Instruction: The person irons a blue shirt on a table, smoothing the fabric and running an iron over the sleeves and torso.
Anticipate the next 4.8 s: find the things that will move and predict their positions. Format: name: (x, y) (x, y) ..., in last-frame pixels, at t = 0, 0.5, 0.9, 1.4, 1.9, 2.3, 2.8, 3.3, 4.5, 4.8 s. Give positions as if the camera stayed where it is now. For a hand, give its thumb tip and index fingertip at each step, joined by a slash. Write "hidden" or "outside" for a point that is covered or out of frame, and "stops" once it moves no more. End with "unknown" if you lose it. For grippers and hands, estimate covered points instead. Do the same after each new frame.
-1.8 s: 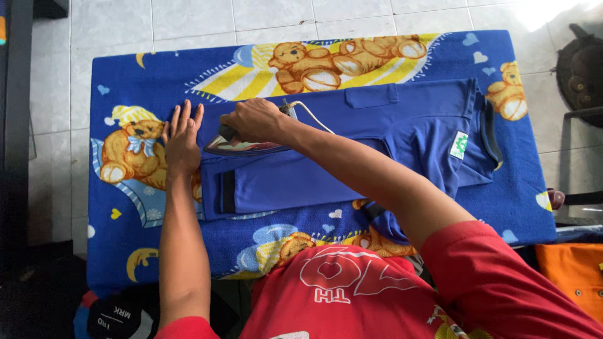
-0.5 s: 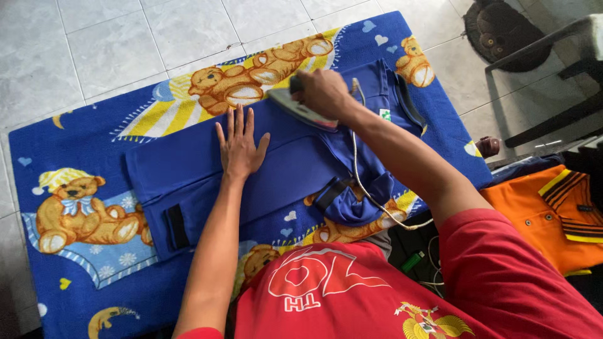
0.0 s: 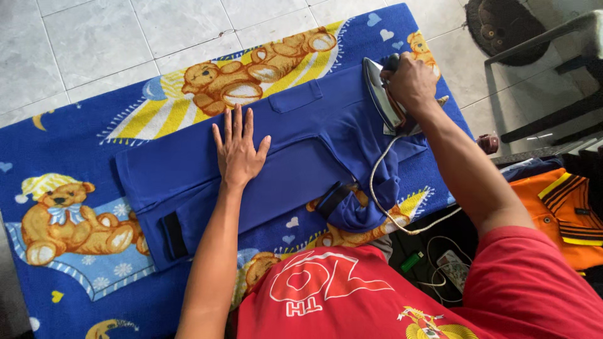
corded clothes iron: (386, 97) (389, 106) (391, 94) (377, 109) (380, 115) (377, 135) (374, 137) (368, 140) (375, 129) (365, 128)
left hand: (268, 138)/(248, 109) (268, 137)/(247, 108) (266, 138)/(247, 109) (336, 176)/(344, 160) (332, 165)/(334, 159) (318, 158)/(322, 140) (307, 127)/(305, 123) (316, 151)/(317, 135) (325, 159)/(320, 130) (326, 161)/(319, 132)
right hand: (382, 72)/(401, 67) (384, 84)/(406, 76) (389, 66)/(414, 59) (376, 86)/(395, 80) (376, 94)/(396, 89) (372, 129)/(383, 118) (370, 136)/(379, 120) (368, 141)/(369, 122) (372, 128)/(376, 115) (363, 128)/(366, 115)

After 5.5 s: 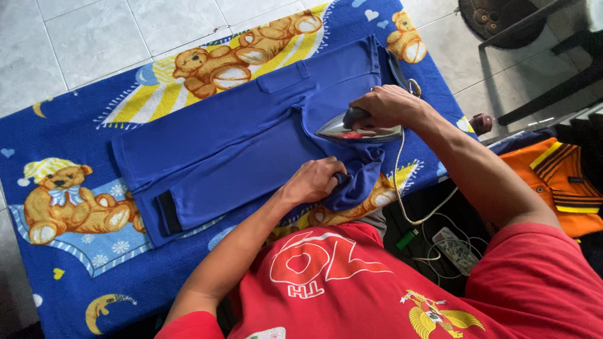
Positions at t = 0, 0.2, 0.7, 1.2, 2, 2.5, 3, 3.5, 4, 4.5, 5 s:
corded clothes iron: (357, 127) (349, 123) (356, 120) (347, 129) (351, 121) (354, 146) (360, 161) (356, 169) (356, 125) (340, 117) (337, 116)
left hand: (336, 180)/(345, 173) (351, 197)/(376, 186) (345, 170)/(348, 166) (328, 187)/(335, 178) (384, 192)/(385, 185) (331, 195)/(338, 173) (335, 188)/(334, 177) (318, 157)/(320, 138) (320, 162)/(303, 115) (322, 161)/(299, 123) (319, 158)/(293, 101)
right hand: (354, 129)/(351, 110) (347, 124)/(348, 109) (352, 121)/(357, 104) (343, 130)/(342, 114) (346, 121)/(347, 105) (349, 148)/(350, 133) (358, 168)/(356, 152) (358, 174)/(355, 155) (351, 120)/(360, 112) (332, 113)/(343, 101) (331, 111)/(343, 100)

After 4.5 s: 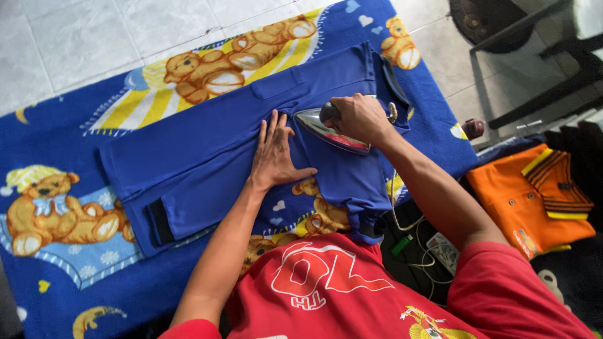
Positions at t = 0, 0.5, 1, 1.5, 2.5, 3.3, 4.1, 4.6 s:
corded clothes iron: (334, 128) (330, 127) (367, 115) (357, 112) (338, 111) (370, 84) (364, 139) (358, 166)
left hand: (315, 172)/(291, 134) (313, 169)/(286, 112) (313, 173)/(295, 118) (310, 170)/(296, 121) (289, 116)/(286, 94) unknown
right hand: (325, 124)/(336, 112) (324, 121)/(336, 110) (361, 94)/(383, 84) (351, 90)/(370, 82) (331, 91)/(350, 83) (366, 59)/(386, 45) (356, 124)/(374, 113) (357, 169)/(359, 154)

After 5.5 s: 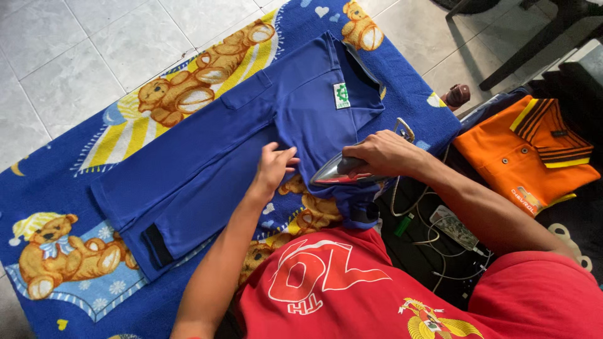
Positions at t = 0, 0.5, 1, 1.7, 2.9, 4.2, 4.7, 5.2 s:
corded clothes iron: (351, 170) (376, 163) (375, 158) (374, 146) (434, 60) stops
left hand: (292, 146)/(284, 144) (302, 117)/(308, 118) (312, 105)/(326, 107) (288, 102)/(267, 89) (321, 154)/(317, 151) (290, 126)/(277, 108) (295, 136)/(286, 121) (301, 158)/(293, 139)
right hand: (351, 178)/(349, 158) (379, 167)/(380, 151) (382, 160)/(381, 145) (378, 145)/(382, 129) (448, 71)/(441, 68) (333, 102)/(350, 105) (337, 160)/(350, 141) (337, 173)/(350, 152)

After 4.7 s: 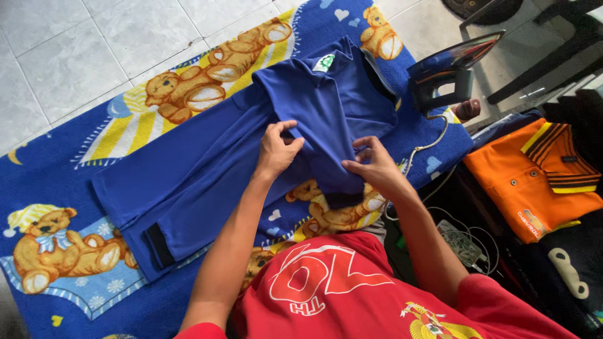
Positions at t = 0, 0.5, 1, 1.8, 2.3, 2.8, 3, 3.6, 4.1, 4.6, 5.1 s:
corded clothes iron: (450, 73) (450, 73) (450, 73) (450, 73) (450, 73) (444, 62) (404, 49) (321, 106) (307, 110) (306, 122) (312, 131)
left hand: (301, 139)/(293, 124) (307, 161)/(299, 142) (314, 175)/(305, 151) (314, 151)/(295, 109) (316, 154)/(294, 110) (312, 155)/(295, 117) (302, 163)/(289, 131) (300, 176)/(294, 157) (300, 178)/(294, 157) stops
right hand: (344, 165)/(356, 145) (343, 177)/(356, 157) (343, 193)/(353, 161) (302, 117)/(320, 87) (330, 98)/(348, 73) (439, 69)/(457, 65) (407, 52)/(418, 39) (304, 108)/(316, 94) (293, 110)/(304, 97) (294, 125)/(310, 111) (300, 135)/(314, 121)

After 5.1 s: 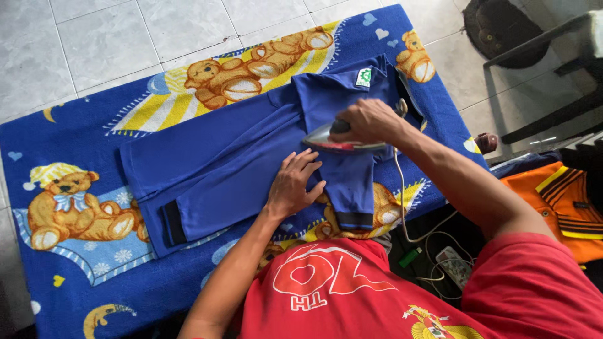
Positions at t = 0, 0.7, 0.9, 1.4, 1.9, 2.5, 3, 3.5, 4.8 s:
corded clothes iron: (344, 137) (355, 154) (350, 153) (357, 161) (357, 182) (361, 196) (368, 184) (369, 132) (382, 143)
left hand: (323, 184)/(320, 163) (321, 194)/(321, 177) (320, 201)/(326, 181) (350, 228)/(359, 203) (301, 160)/(307, 148) (320, 160)/(322, 135) (322, 163)/(315, 132) (321, 166)/(313, 135) (323, 171)/(314, 123)
right hand: (331, 140)/(346, 129) (339, 153)/(355, 142) (337, 153)/(354, 142) (344, 165)/(359, 152) (345, 188)/(361, 173) (347, 201)/(363, 188) (356, 177)/(368, 172) (354, 113)/(374, 112) (371, 117)/(396, 116)

